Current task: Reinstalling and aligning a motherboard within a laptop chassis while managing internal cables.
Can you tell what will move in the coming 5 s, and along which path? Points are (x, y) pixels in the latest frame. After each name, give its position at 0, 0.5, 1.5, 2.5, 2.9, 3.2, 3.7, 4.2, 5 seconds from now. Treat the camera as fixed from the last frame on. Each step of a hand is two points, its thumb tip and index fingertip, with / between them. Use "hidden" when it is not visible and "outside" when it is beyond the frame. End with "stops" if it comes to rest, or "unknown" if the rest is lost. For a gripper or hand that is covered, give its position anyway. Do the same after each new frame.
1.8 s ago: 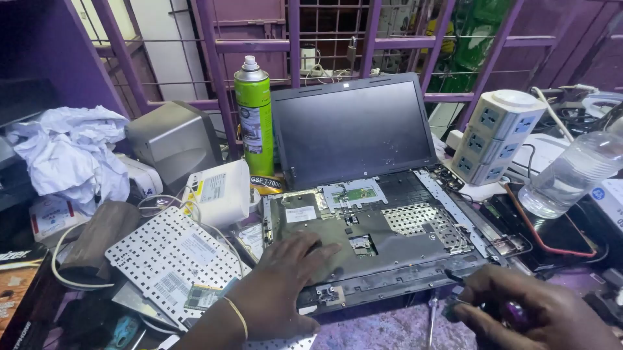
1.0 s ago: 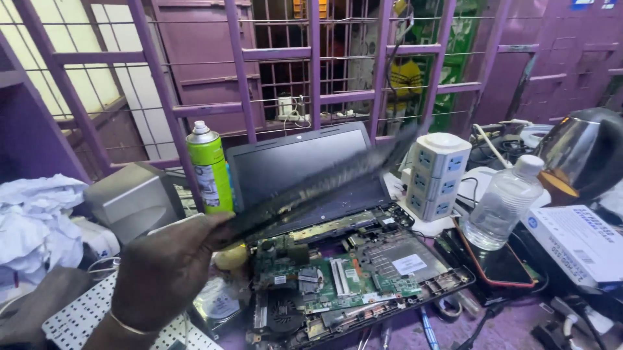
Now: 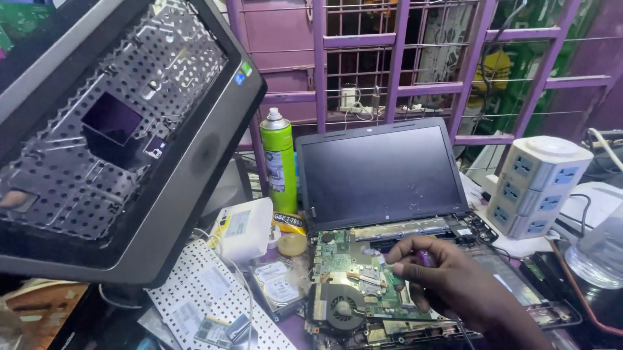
grey laptop palmrest cover: (122, 141) (159, 203) (176, 201) (198, 195) stops
green motherboard with fan: (362, 280) (362, 280) (362, 280) (368, 278) (357, 273) (340, 261) (347, 265) (343, 259) (336, 257)
purple-handled screwdriver: (424, 261) (424, 258) (423, 257) (421, 258) (423, 266) (411, 287) (492, 212) (448, 235) (445, 232)
small circuit module with cable: (384, 261) (385, 254) (396, 257) hidden hidden hidden hidden hidden hidden
left hand: (66, 143)/(74, 148) (97, 156)/(87, 158) (150, 171)/(139, 164) (328, 242)/(317, 230) (309, 216)/(317, 218) (283, 209)/(280, 212) (283, 215)/(280, 212) (280, 212)/(292, 211) (309, 233)/(292, 207)
right hand: (392, 269)/(391, 267) (397, 264)/(393, 260) (402, 256)/(406, 263) (398, 263)/(390, 260) (395, 270)/(403, 273) (384, 303)/(390, 297) (455, 222)/(442, 206) (426, 240)/(425, 245) (428, 240)/(428, 247)

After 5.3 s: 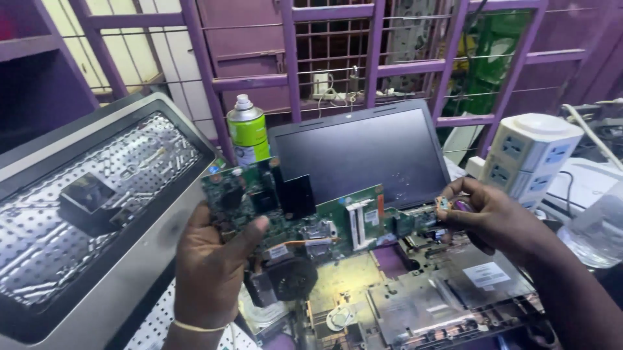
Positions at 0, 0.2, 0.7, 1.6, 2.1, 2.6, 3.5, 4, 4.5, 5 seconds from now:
green motherboard with fan: (311, 231) (330, 231) (354, 252) (381, 276) (343, 288) (343, 288) (350, 287) (355, 281) (360, 268) (373, 265)
purple-handled screwdriver: (461, 207) (468, 203) (472, 198) (442, 222) (407, 281) (418, 255) (407, 256) stops
small circuit module with cable: (443, 204) (451, 201) (447, 194) (415, 224) (379, 290) (393, 261) (381, 256) (390, 254) (390, 242) (404, 244)
left hand: (266, 223)/(248, 192) (277, 233)/(263, 208) (311, 267)/(305, 257) (344, 324)/(363, 301) (369, 289)/(369, 296) (298, 252)/(301, 258) (315, 288)/(280, 263) (315, 269)/(296, 240) (319, 262)/(310, 239) (309, 247)/(308, 237)
right hand: (439, 216)/(442, 209) (448, 213)/(449, 209) (450, 205)/(443, 206) (420, 232)/(423, 236) (383, 294)/(390, 302) (397, 267)/(408, 278) (387, 266)/(391, 270) (391, 265)/(391, 266) stops

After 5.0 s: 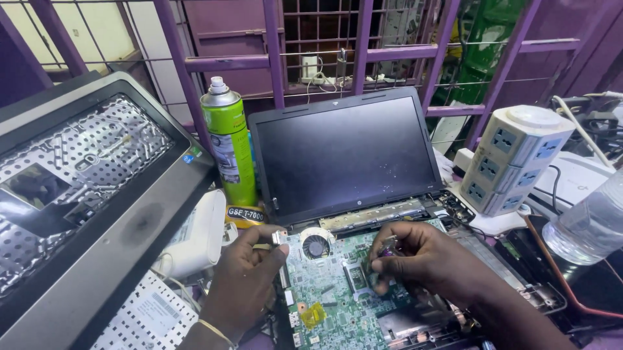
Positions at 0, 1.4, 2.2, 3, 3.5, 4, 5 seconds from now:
green motherboard with fan: (349, 282) (318, 267) (322, 268) (323, 266) (314, 273) (317, 270) (318, 270)
purple-handled screwdriver: (389, 255) (362, 238) (358, 241) (365, 239) (362, 248) (364, 249) hidden
small circuit module with cable: (387, 245) (352, 220) (354, 224) (363, 232) (349, 245) stops
left hand: (287, 248)/(286, 236) (306, 275)/(296, 223) (306, 274)/(294, 222) (306, 274)/(297, 221) stops
right hand: (376, 264)/(375, 264) (336, 245)/(341, 244) (334, 248)/(340, 246) (341, 251)/(344, 249) (343, 259)/(327, 252) (340, 255)/(332, 256) (345, 259)/(331, 258)

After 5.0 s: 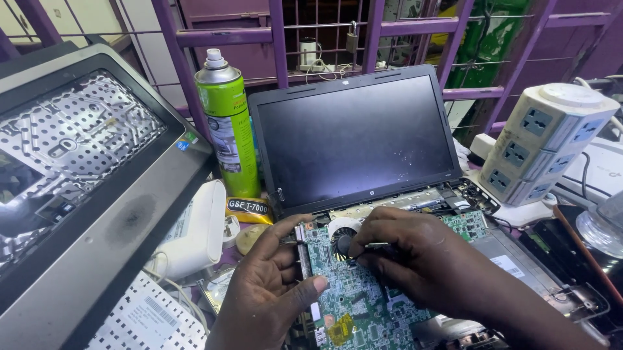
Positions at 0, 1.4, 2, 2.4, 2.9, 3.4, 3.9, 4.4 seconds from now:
green motherboard with fan: (365, 292) (370, 299) (370, 301) (375, 286) stops
purple-handled screwdriver: hidden hidden hidden (404, 230) (405, 227) (405, 224) (417, 218) (404, 227)
small circuit module with cable: (376, 245) (376, 251) (368, 256) (372, 217) (375, 238) (375, 223) (389, 229) (375, 229)
right hand: (367, 260)/(351, 259) (363, 263)/(349, 257) (360, 263)/(344, 253) (375, 250)/(355, 198) (369, 250)/(349, 241) (384, 239)/(374, 213) (389, 231)/(393, 225) (376, 243)/(381, 231)

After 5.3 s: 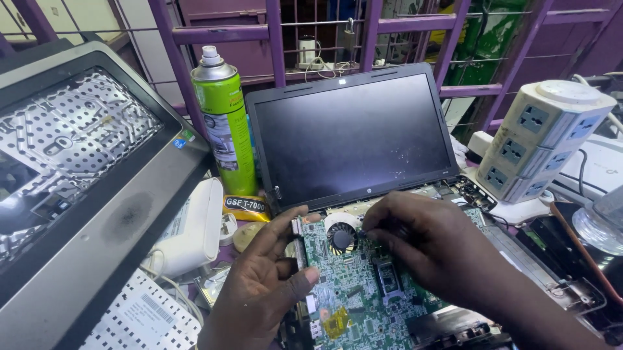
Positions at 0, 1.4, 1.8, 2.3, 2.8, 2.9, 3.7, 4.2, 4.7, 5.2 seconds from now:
green motherboard with fan: (375, 280) (305, 204) (334, 228) (339, 227) (341, 207) (339, 215) (342, 209) stops
left hand: (315, 269)/(307, 209) (228, 217)/(228, 172) (312, 267)/(313, 215) (310, 258)/(314, 216) (315, 253)/(315, 205) (330, 248)/(321, 201) (361, 219)/(337, 204) (357, 227)/(335, 208) stops
right hand: (373, 235)/(371, 236) (394, 232)/(390, 232) (375, 236)/(374, 227) (375, 225)/(378, 209) (371, 215)/(371, 217) (368, 212)/(369, 212) (372, 213)/(372, 207) (376, 218)/(375, 212) stops

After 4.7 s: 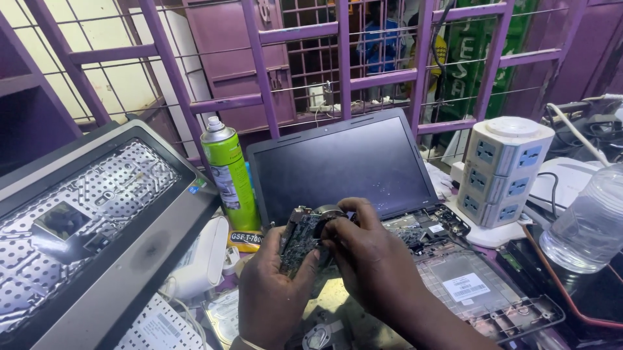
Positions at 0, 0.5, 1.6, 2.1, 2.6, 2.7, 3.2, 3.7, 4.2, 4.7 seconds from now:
right hand: (330, 243)/(329, 237) (330, 245)/(330, 236) (328, 247)/(326, 236) (327, 248)/(325, 236) (328, 245)/(323, 235) (326, 245)/(323, 236) (325, 251)/(319, 242) (330, 256)/(318, 243) (326, 257)/(317, 239) (333, 258)/(318, 242)

